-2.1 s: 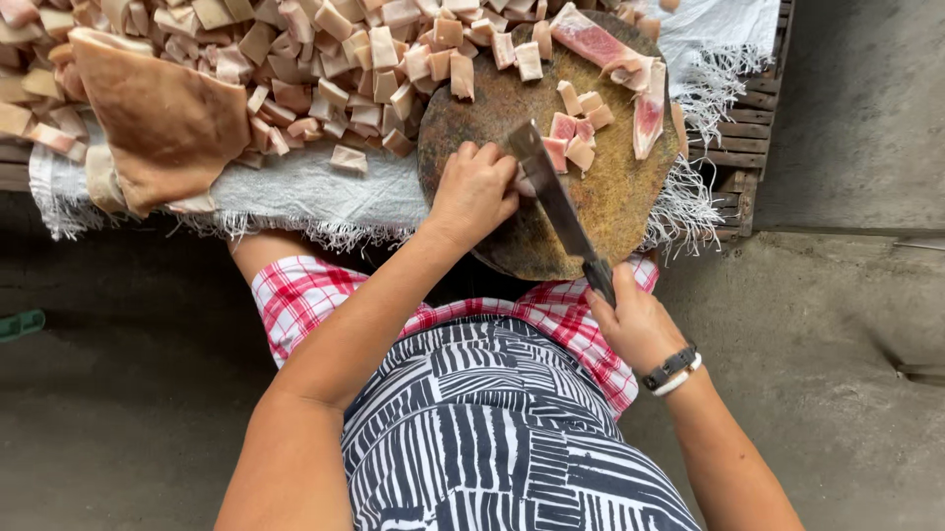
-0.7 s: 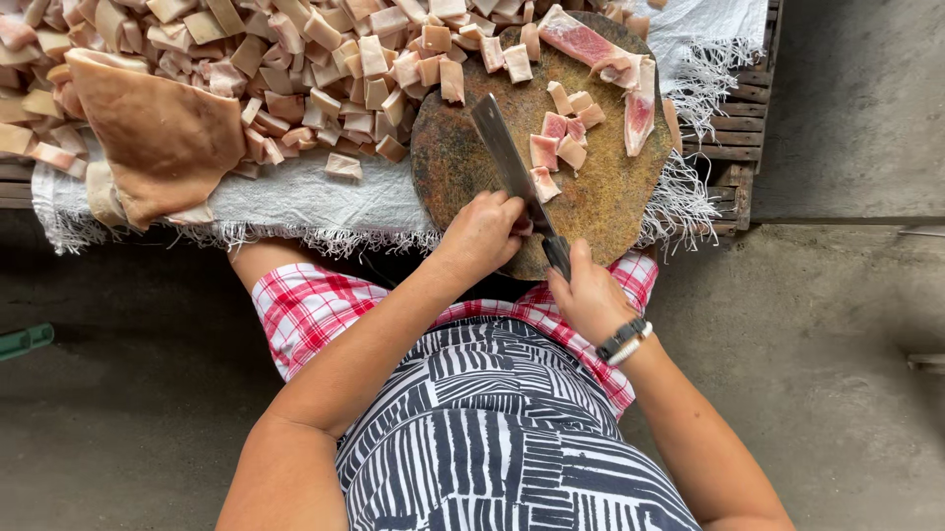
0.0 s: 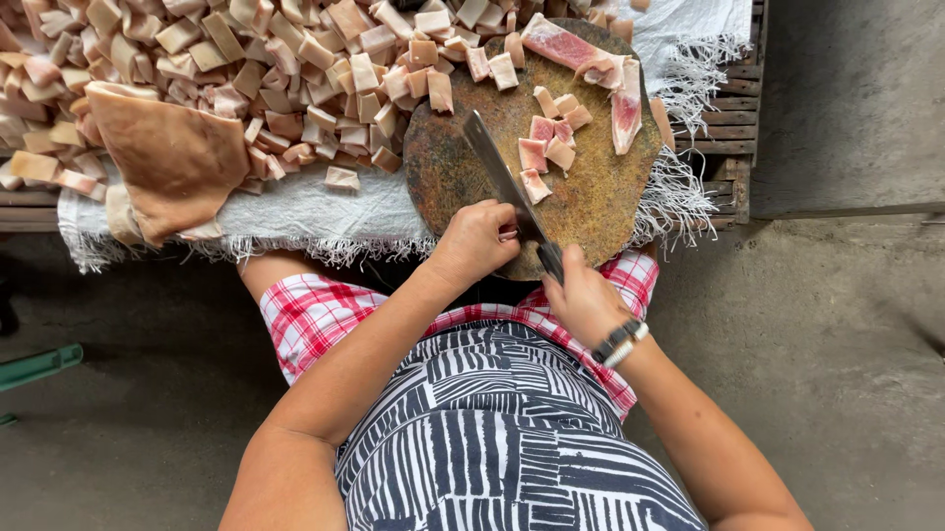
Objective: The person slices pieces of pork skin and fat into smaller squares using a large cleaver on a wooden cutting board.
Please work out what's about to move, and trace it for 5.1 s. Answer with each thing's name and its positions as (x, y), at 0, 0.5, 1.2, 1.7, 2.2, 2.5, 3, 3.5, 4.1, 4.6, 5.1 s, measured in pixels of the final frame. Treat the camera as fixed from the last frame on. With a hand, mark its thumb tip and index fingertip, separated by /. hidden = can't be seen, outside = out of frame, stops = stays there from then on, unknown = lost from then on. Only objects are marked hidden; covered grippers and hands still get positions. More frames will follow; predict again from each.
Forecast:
large steel cleaver with black handle: (506, 192) (573, 160) (497, 183) (647, 158) (626, 157) (618, 152) (621, 92) (755, 64) (623, 156) (580, 154) (583, 152)
short piece of pork fat: (509, 233) (470, 190) (516, 230) (487, 158) (487, 158) (487, 158) hidden hidden hidden hidden hidden
long pink pork strip: (570, 50) (570, 50) (570, 50) (570, 50) (570, 50) (570, 50) (570, 50) (606, 68) (551, 72) (530, 124) (515, 171)
handful of cut pork squares: (551, 136) (551, 136) (551, 136) (556, 117) (375, 30) hidden hidden hidden hidden hidden hidden
left hand: (510, 237)/(502, 230) (465, 197)/(454, 192) (510, 247)/(504, 241) (589, 174)/(601, 144) (399, 75)/(368, 25) (444, 60)/(447, 76) (442, 44)/(455, 40) (571, 67)/(595, 24) (539, 74)/(553, 26) (540, 127)/(533, 88) (488, 178)/(490, 165)
right hand: (548, 278)/(569, 263) (588, 272)/(601, 267) (542, 268)/(557, 259) (617, 253)/(635, 256) (608, 251)/(622, 253) (601, 243)/(618, 241) (612, 198)/(628, 198) (686, 189)/(699, 197) (618, 261)/(632, 254) (587, 244)/(604, 247) (591, 248)/(605, 244)

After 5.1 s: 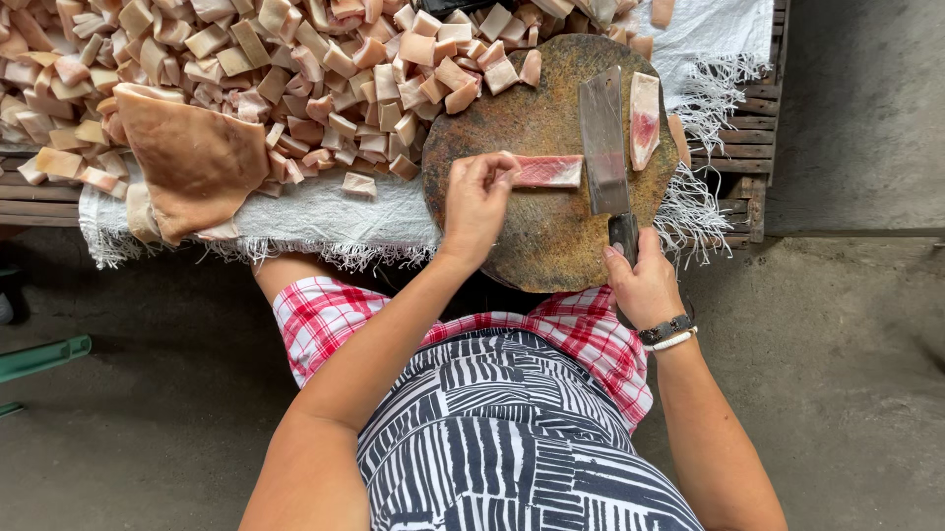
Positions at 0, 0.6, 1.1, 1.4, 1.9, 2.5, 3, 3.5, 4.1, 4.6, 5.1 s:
large steel cleaver with black handle: (607, 156) (578, 164) (592, 180) (645, 113) (611, 149) (601, 140) (582, 165) (542, 192) (615, 148) (685, 147) (781, 114)
long pink pork strip: (537, 171) (536, 171) (523, 172) (527, 171) (525, 173) (530, 175) (528, 178) (512, 181) (537, 169) hidden hidden
left hand: (509, 177)/(512, 164) (495, 183)/(490, 172) (485, 183)/(483, 174) (497, 184)/(492, 174) (500, 180)/(495, 168) (513, 178)/(505, 169) (510, 180)/(504, 170) (479, 161)/(470, 152) (521, 173)/(519, 164) (532, 103)/(544, 107) (486, 37)/outside
right hand: (609, 252)/(623, 250) (594, 255)/(616, 248) (613, 271)/(639, 264) (626, 262)/(648, 260) (627, 275)/(646, 273) (615, 265)/(636, 259) (603, 270)/(623, 267) (573, 286)/(597, 275) (619, 264)/(635, 264) (665, 258)/(681, 260) (726, 237)/(739, 240)

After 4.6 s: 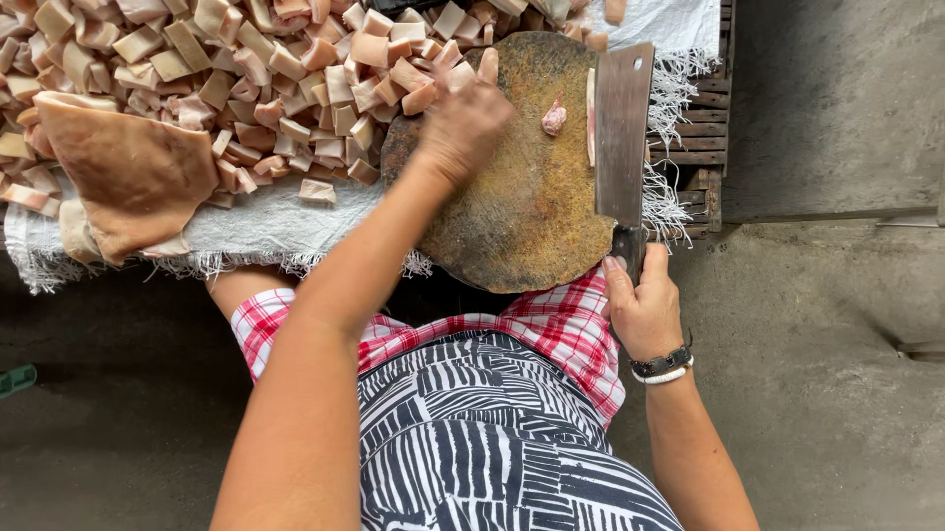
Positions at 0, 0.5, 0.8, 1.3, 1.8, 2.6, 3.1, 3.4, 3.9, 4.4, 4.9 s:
large steel cleaver with black handle: (623, 150) (709, 116) (712, 129) (695, 132) (666, 122) (622, 118) (540, 150) (523, 205) (504, 195) (549, 139) (497, 197)
tapered pork strip with red patch: (592, 118) (592, 118) (601, 115) (619, 109) (573, 123) (529, 172) (485, 169) (482, 173) (465, 170) (475, 173) (453, 177)
left hand: (474, 108)/(487, 111) (422, 42)/(431, 1) (602, 102)/(569, 71) (589, 110)/(585, 103) (569, 111)/(568, 94) (516, 168)/(502, 169) (450, 171)/(450, 158) (450, 174)/(449, 162) (445, 171)/(438, 160) (461, 171)/(453, 163) (454, 162)/(448, 148)
right hand: (612, 261)/(628, 262) (666, 238)/(680, 241) (665, 250)/(678, 253) (652, 254)/(665, 256) (633, 252)/(647, 252) (597, 247)/(611, 249) (567, 264)/(588, 258) (556, 285)/(580, 272) (542, 281)/(566, 273) (567, 269)/(591, 260) (538, 284)/(562, 272)

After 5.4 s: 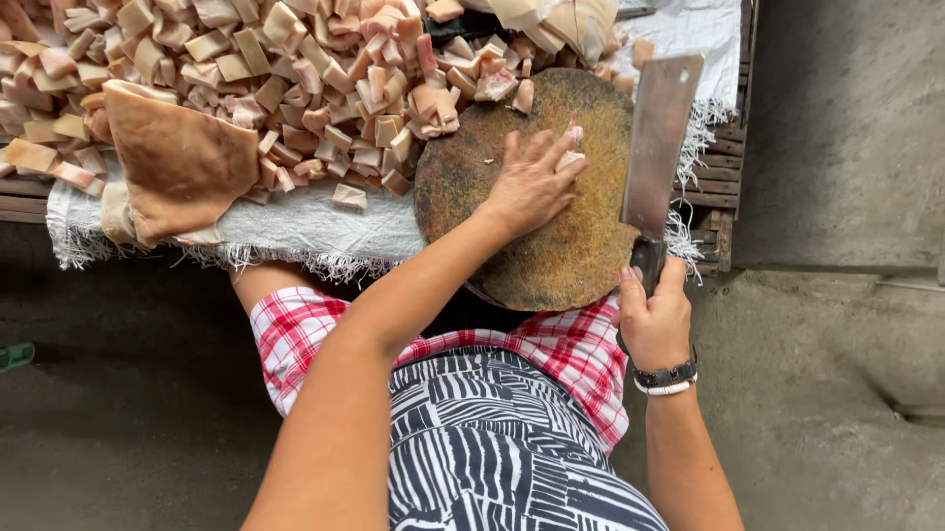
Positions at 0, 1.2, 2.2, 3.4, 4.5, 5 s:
large steel cleaver with black handle: (659, 162) (555, 207) (593, 193) (589, 186) (651, 124) (639, 153)
small pork skin piece: hidden (552, 189) (590, 163) (579, 177) stops
left hand: (572, 192)/(580, 153) (506, 191)/(504, 184) (534, 201)/(555, 192) (499, 180)/(490, 178) (580, 184)/(585, 147) (442, 99)/(465, 86)
right hand: (626, 271)/(641, 273) (576, 297)/(593, 296) (596, 293)/(610, 292) (579, 292)/(603, 289) (629, 252)/(646, 250) (625, 265)/(641, 265)

